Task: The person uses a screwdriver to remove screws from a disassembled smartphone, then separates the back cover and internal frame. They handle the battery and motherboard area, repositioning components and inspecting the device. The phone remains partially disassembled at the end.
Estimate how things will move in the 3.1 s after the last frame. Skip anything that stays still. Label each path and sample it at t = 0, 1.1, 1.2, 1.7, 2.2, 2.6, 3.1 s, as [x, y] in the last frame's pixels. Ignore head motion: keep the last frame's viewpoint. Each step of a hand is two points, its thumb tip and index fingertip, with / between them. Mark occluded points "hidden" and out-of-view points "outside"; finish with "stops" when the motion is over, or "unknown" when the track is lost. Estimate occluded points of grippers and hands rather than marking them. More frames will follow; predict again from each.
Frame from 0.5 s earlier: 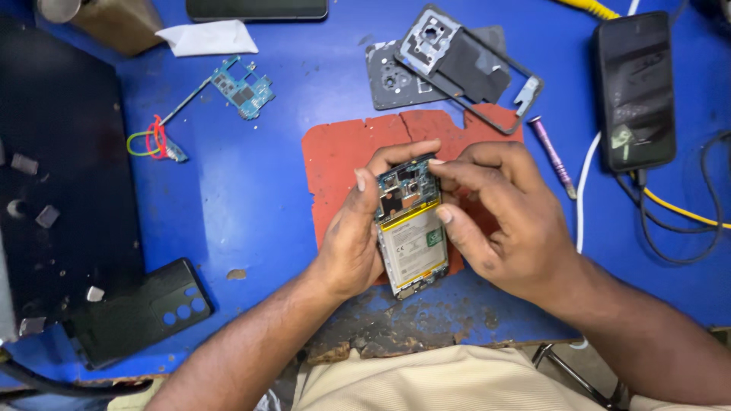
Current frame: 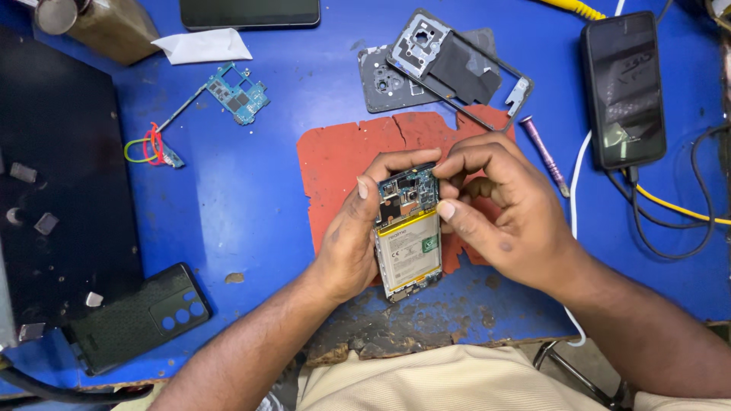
left hand: [357, 177]/[432, 157] [328, 165]/[425, 153] [328, 164]/[425, 154] [330, 160]/[427, 155] [339, 158]/[433, 160] [360, 190]/[444, 166] [348, 167]/[438, 162]
right hand: [445, 209]/[442, 175] [461, 197]/[464, 185] [462, 198]/[463, 184] [460, 200]/[460, 187] [455, 204]/[452, 190] [437, 214]/[451, 193] [447, 200]/[458, 187]

